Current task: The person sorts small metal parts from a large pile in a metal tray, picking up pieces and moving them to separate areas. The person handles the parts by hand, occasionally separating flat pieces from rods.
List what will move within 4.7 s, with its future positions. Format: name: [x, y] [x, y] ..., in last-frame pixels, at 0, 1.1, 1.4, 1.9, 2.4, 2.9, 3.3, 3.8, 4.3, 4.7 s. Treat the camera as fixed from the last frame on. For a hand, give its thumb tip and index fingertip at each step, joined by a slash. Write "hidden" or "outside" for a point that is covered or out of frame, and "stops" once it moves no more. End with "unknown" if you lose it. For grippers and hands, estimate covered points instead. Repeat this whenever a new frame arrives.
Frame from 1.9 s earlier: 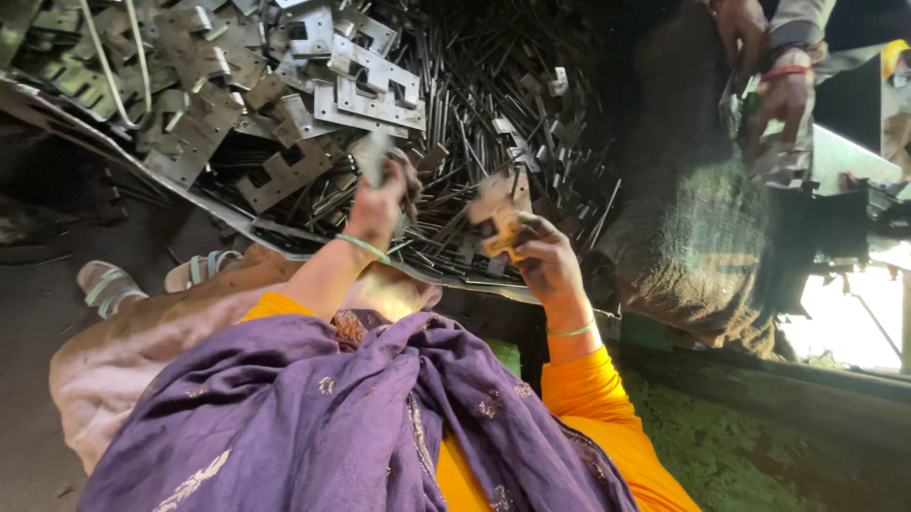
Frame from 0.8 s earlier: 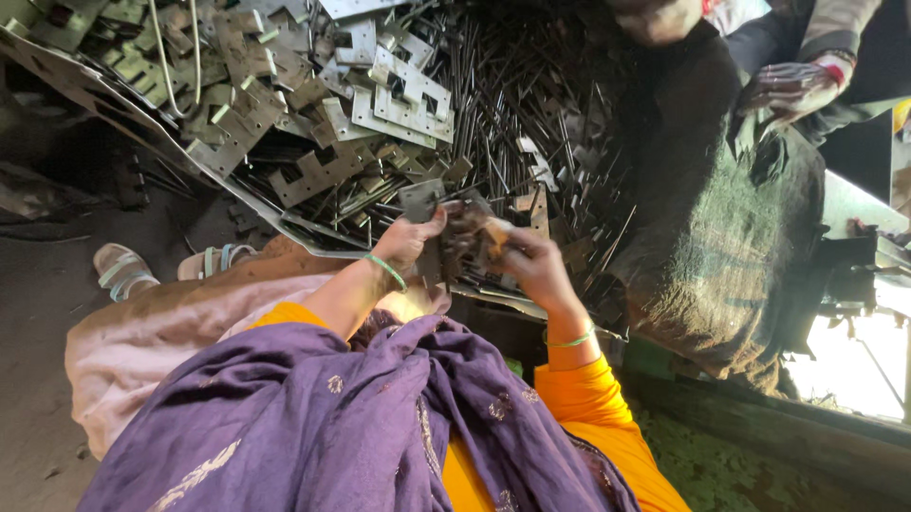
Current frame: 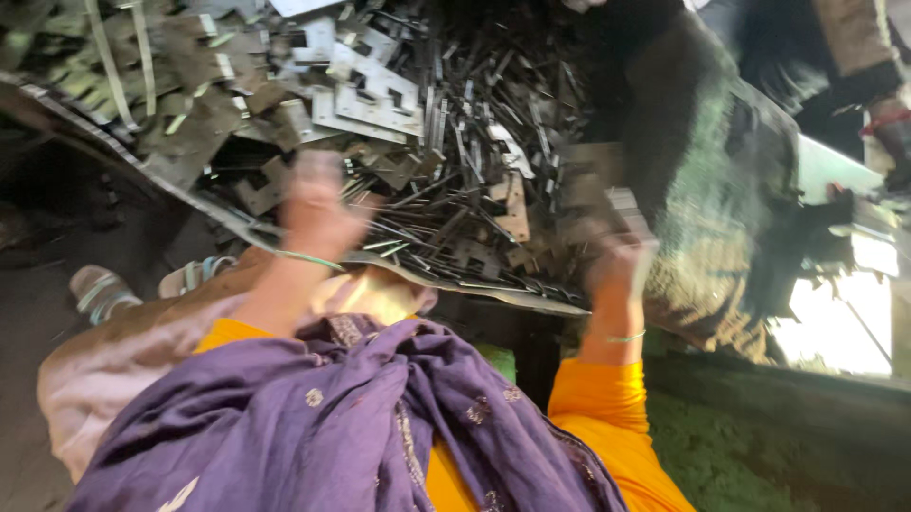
silver hinge leaf: hidden [379, 214] [379, 184] [374, 233] [526, 223] [617, 233] [677, 239] hidden hidden hidden
brownish hinge leaf: hidden [548, 209] [566, 210] [442, 218] [528, 234] [626, 238] [691, 240] hidden hidden hidden
silver hinge leaf: hidden hidden hidden hidden hidden hidden [388, 143] [347, 141] [370, 220] [321, 180]
brownish hinge leaf: hidden hidden hidden hidden hidden hidden hidden hidden [517, 245] [551, 236]
left hand: [377, 214]/[346, 169] [395, 208]/[391, 206] [368, 189]/[374, 178] [369, 204]/[391, 195] [358, 193]/[337, 171] [365, 182]/[363, 182] [346, 132]/[339, 114] [384, 188]/[376, 148] [382, 220]/[379, 221] [361, 182]/[362, 171]
right hand: [605, 226]/[612, 206] [562, 219]/[566, 193] [575, 227]/[572, 210] [447, 247]/[443, 221] [545, 241]/[537, 216] [665, 227]/[686, 204] [544, 207]/[553, 190] [545, 231]/[554, 206] [529, 248]/[525, 221] [566, 253]/[591, 209]

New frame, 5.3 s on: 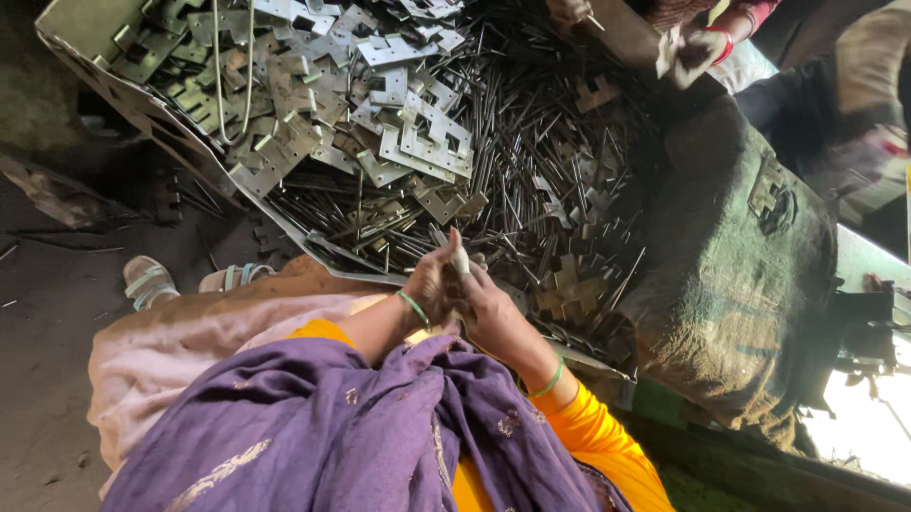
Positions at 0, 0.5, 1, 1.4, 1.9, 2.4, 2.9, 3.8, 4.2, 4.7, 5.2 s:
silver hinge leaf: [453, 263] [742, 267] [729, 301] [729, 301] hidden hidden hidden hidden hidden hidden hidden
brownish hinge leaf: [463, 270] [720, 263] [744, 307] [744, 307] hidden hidden hidden hidden hidden hidden hidden
silver hinge leaf: hidden hidden [425, 157] [346, 152] [378, 210] [366, 203] [368, 222] [518, 239] [680, 279] [717, 307] [717, 307]
brownish hinge leaf: hidden hidden hidden hidden [596, 269] [560, 251] [660, 254] [531, 262] [662, 276] [730, 311] [730, 311]
thin metal rod: hidden hidden hidden hidden hidden [375, 205] [376, 226] hidden hidden hidden hidden
left hand: [459, 236]/[478, 255] [378, 185]/[385, 155] [433, 163]/[433, 155] [340, 100]/[365, 116] [398, 213]/[398, 207] [375, 180]/[378, 172] [368, 195]/[376, 190] [503, 264]/[497, 223] [449, 208]/[465, 200] [493, 213]/[495, 214] [460, 211]/[476, 198]
right hand: [465, 292]/[457, 257] [720, 288]/[741, 278] [599, 271]/[618, 261] [576, 278]/[589, 268] [612, 270]/[619, 246] [553, 271]/[570, 229] [679, 269]/[688, 263] [540, 278]/[543, 245] [674, 298]/[677, 292] [624, 273]/[639, 257] [595, 262]/[596, 240]

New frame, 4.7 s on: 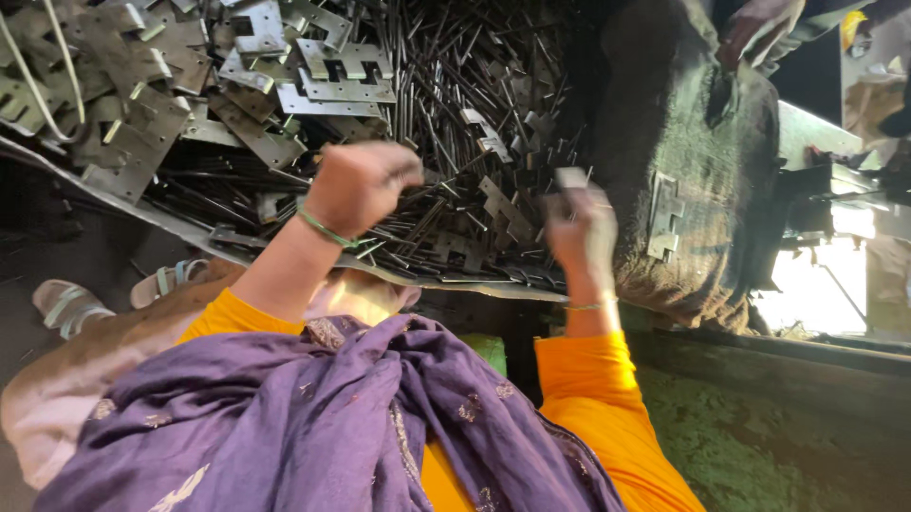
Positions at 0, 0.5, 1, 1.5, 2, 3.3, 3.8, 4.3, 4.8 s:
silver hinge leaf: hidden [368, 153] [417, 196] [414, 213] [717, 205] [676, 216] [676, 216] [676, 216] hidden
brownish hinge leaf: hidden [510, 203] [552, 225] [434, 237] [721, 214] [689, 219] [689, 219] [689, 219] hidden
silver hinge leaf: hidden hidden hidden hidden hidden [355, 202] [298, 175] [311, 213] [376, 239]
brownish hinge leaf: hidden hidden hidden hidden hidden hidden hidden [501, 198] [381, 262]
brownish hinge leaf: hidden hidden hidden hidden hidden [513, 202] [439, 229] stops
thin metal rod: hidden hidden hidden hidden hidden hidden hidden [339, 220] [375, 243]
left hand: [402, 170]/[403, 171] [368, 174]/[380, 156] [410, 202]/[414, 188] [444, 213]/[436, 203] [342, 194]/[335, 172] [347, 209]/[348, 185] [338, 173]/[344, 161] [332, 188]/[348, 168] [355, 190]/[397, 194]
right hand: [560, 203]/[572, 182] [528, 197]/[524, 174] [572, 209]/[544, 191] [447, 255]/[442, 229] [698, 218]/[718, 200] [548, 198]/[560, 181] [473, 221]/[485, 177] [513, 200]/[519, 173] [399, 281]/[390, 248]

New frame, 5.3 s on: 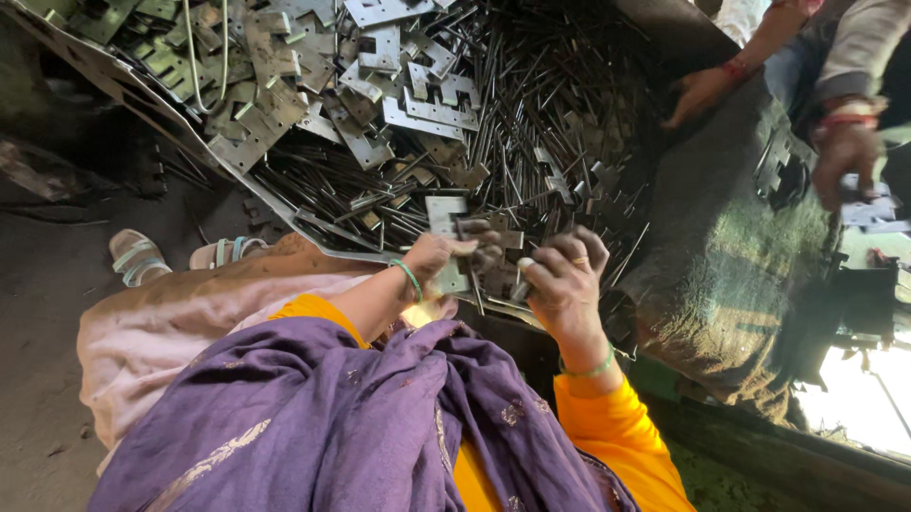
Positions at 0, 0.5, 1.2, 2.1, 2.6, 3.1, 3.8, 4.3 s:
silver hinge leaf: [448, 245] [477, 232] [752, 290] [737, 280] hidden hidden hidden hidden
brownish hinge leaf: [524, 277] [481, 205] [762, 298] [750, 286] hidden hidden hidden hidden
brownish hinge leaf: [506, 245] [506, 245] [506, 245] [501, 240] [564, 255] [489, 237] [729, 274] hidden
silver hinge leaf: hidden hidden [415, 174] [374, 177] [356, 154] [463, 218] [715, 269] hidden
silver hinge leaf: hidden hidden hidden hidden hidden hidden [444, 194] [421, 144]
left hand: [476, 237]/[487, 224] [489, 242]/[490, 216] [411, 206]/[412, 184] [389, 175]/[395, 170] [380, 138]/[384, 131] [464, 218]/[466, 216] [426, 220]/[426, 170] [416, 137]/[416, 114]
right hand: [528, 279]/[517, 265] [500, 271]/[499, 230] [726, 289]/[745, 273] [507, 254]/[507, 234] [568, 248]/[547, 219] [494, 261]/[492, 238] [621, 218]/[620, 202] [562, 198]/[561, 176]

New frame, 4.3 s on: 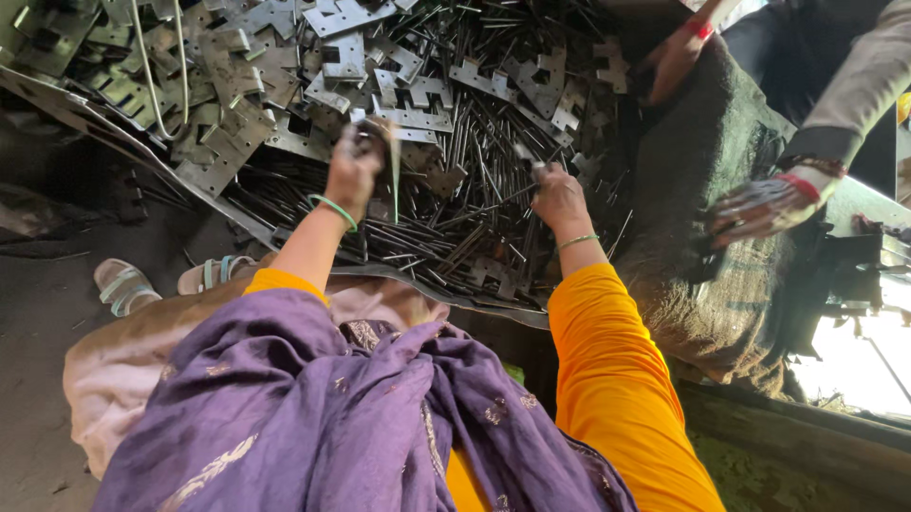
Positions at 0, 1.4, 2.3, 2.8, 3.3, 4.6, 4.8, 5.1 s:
silver hinge leaf: [382, 156] [368, 223] [740, 245] [715, 247] [715, 247] hidden hidden hidden
brownish hinge leaf: [538, 174] [490, 235] [745, 254] [727, 251] [727, 251] hidden hidden hidden
silver hinge leaf: hidden hidden hidden [449, 213] [375, 163] [424, 229] [451, 270] [454, 235]
brownish hinge leaf: hidden hidden [498, 264] [498, 264] [498, 264] [541, 226] [489, 258] [460, 246]
left hand: [383, 146]/[380, 124] [390, 213]/[409, 184] [327, 144]/[329, 142] [411, 194]/[420, 193] [385, 172]/[385, 138] [416, 250]/[436, 200] [446, 240]/[470, 233] [434, 215]/[478, 235]
right hand: [541, 192]/[537, 170] [495, 226]/[498, 190] [711, 264]/[723, 247] [511, 276]/[522, 233] [510, 280]/[521, 230] [546, 243]/[541, 223] [518, 271]/[493, 260] [463, 285]/[450, 250]

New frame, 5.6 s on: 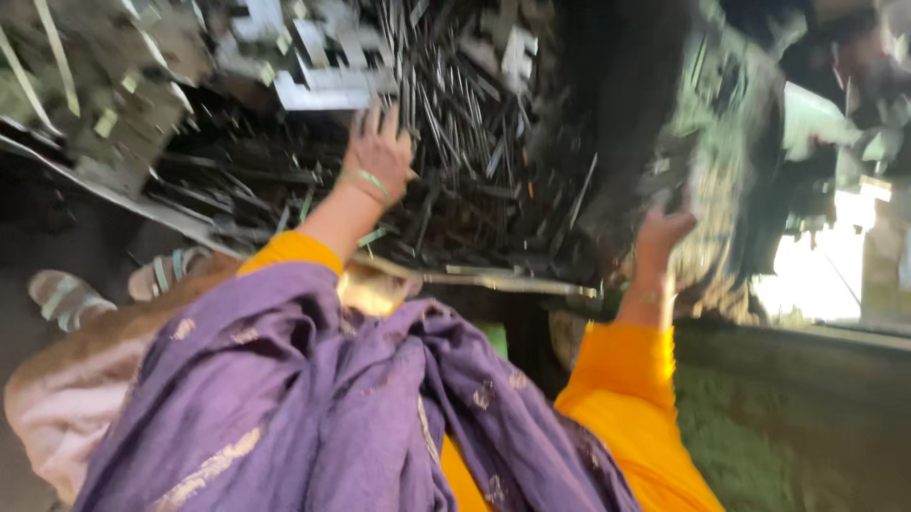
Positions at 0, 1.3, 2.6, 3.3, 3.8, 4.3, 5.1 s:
silver hinge leaf: [672, 171] [665, 206] [665, 206] hidden hidden hidden hidden
brownish hinge leaf: [662, 178] [676, 208] [676, 208] hidden hidden hidden hidden
silver hinge leaf: hidden [394, 230] [394, 214] [552, 220] [689, 196] [666, 213] hidden
brownish hinge leaf: hidden [498, 219] [407, 232] [534, 221] [690, 204] [679, 216] hidden
silver hinge leaf: hidden hidden hidden [308, 137] [259, 181] [193, 127] [305, 218]
left hand: [415, 173]/[399, 135] [400, 239]/[405, 237] [377, 190]/[416, 192] [316, 149]/[320, 148] [259, 187]/[263, 182] [249, 152]/[211, 82] [322, 219]/[325, 214]
right hand: [630, 205]/[646, 183] [498, 237]/[487, 217] [426, 281]/[399, 243] [547, 250]/[549, 218] [663, 229]/[679, 201] [523, 268]/[512, 244] [506, 191]/[510, 177]

